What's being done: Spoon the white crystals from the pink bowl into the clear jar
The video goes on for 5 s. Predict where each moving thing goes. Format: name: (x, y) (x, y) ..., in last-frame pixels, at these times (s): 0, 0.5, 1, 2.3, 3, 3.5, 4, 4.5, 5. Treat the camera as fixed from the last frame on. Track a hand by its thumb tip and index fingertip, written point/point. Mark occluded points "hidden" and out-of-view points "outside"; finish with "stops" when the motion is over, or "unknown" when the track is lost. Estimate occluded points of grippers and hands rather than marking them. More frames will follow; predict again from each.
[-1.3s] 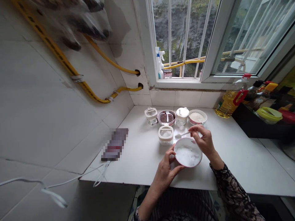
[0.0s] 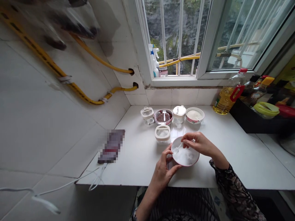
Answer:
small white plastic spoon: (180, 146) (178, 146) (178, 145) (182, 143) (177, 129) (166, 133) (165, 134) (174, 131) (182, 141)
right hand: (182, 141)/(180, 145) (181, 141)/(179, 146) (181, 139)/(179, 144) (187, 135)/(186, 137) (185, 125)/(182, 125) (174, 131)/(167, 135) (173, 131)/(166, 135) (183, 125)/(179, 128) (184, 134)/(182, 139)

